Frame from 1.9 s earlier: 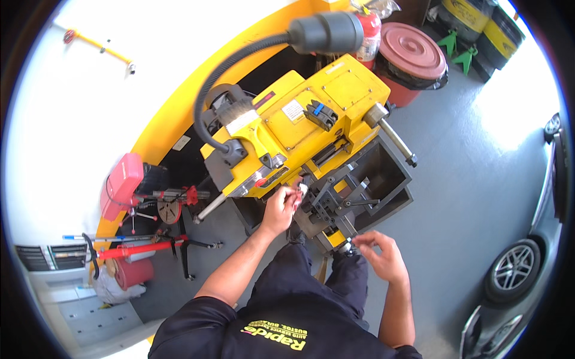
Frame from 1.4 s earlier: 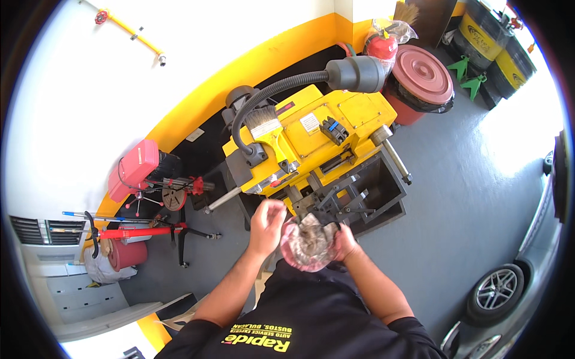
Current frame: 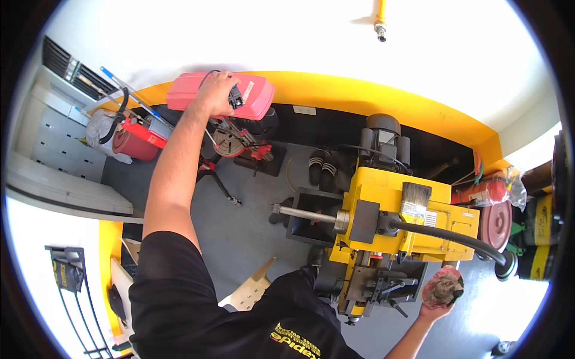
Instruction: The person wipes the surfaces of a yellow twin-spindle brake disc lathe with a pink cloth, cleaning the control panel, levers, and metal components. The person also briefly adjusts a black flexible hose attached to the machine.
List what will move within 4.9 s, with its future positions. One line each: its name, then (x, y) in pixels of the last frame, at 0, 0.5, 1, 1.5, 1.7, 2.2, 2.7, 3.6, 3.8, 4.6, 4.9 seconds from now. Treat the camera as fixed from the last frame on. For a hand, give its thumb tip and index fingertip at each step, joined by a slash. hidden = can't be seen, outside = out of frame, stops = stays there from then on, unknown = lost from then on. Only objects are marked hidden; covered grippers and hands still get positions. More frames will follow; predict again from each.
pink cloth: (443, 287) (456, 246) (451, 214) (447, 190) (415, 206) (446, 192) (421, 205) (443, 244) (453, 230) (466, 220) (469, 222)
small black and blue device: (234, 97) (240, 82) stops
black flexible hose with lamp head: (445, 235) (445, 235) (445, 235) (445, 235) (445, 235) (445, 235) (445, 235) (445, 235) (445, 235) (481, 170) (486, 166)
left hand: (231, 111)/(237, 82) (279, 127)/(290, 100) (412, 291)/(422, 281) (350, 330)/(350, 324) (305, 341)/(300, 337) (275, 350)/(274, 352) (289, 317)/(287, 315) (399, 300)/(400, 293) (439, 254)/(442, 245) (511, 194)/(508, 178) (512, 186)/(508, 170)
right hand: (455, 294)/(454, 279) (450, 257)/(457, 245) (430, 219)/(437, 207) (431, 194)/(435, 185) (418, 197)/(423, 186) (429, 192)/(433, 177) (416, 207)/(421, 194) (439, 237)/(442, 226) (449, 228)/(453, 218) (456, 219)/(466, 207) (459, 221)/(468, 209)

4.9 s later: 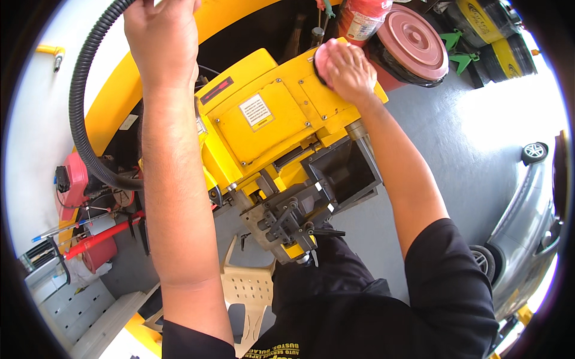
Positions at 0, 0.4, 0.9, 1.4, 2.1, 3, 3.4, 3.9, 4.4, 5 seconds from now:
pink cloth: (338, 61) (348, 57) (237, 113) (252, 140) (302, 103) (283, 123) (347, 78) (349, 73) (355, 62) (412, 168)
black flexible hose with lamp head: (85, 58) (78, 91) stops
left hand: outside (209, 17)/(195, 12) (293, 196)/(286, 188) (277, 254)/(274, 247) (274, 242)/(272, 234) (288, 233)/(285, 227) (279, 237)/(276, 229) (290, 199)/(289, 189) (291, 260)/(288, 253) (352, 289)/(350, 291)
right hand: (321, 71)/(321, 49) (335, 67)/(341, 44) (232, 126)/(222, 105) (246, 159)/(228, 141) (291, 110)/(297, 86) (273, 144)/(264, 123) (331, 90)/(333, 63) (328, 88)/(339, 66) (349, 68)/(359, 49) (415, 177)/(414, 172)

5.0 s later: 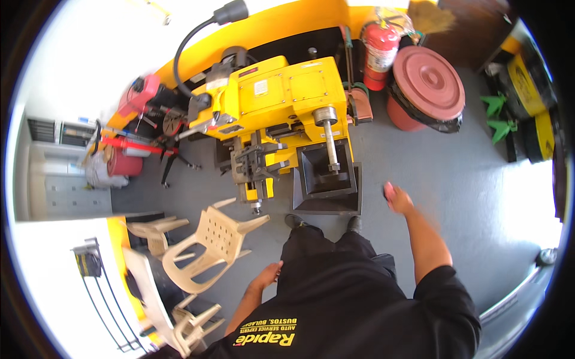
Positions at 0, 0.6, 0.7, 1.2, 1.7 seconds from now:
pink cloth: (388, 191) (379, 127) (353, 93) (297, 82) (328, 85)
left hand: (282, 263)/(283, 269) (300, 257)/(302, 259) (299, 247)/(302, 248) (350, 248)/(352, 250) (383, 230)/(386, 230)
right hand: (387, 200)/(389, 196) (382, 132)/(386, 120) (355, 103)/(358, 84) (293, 95)/(286, 83) (330, 97)/(317, 85)

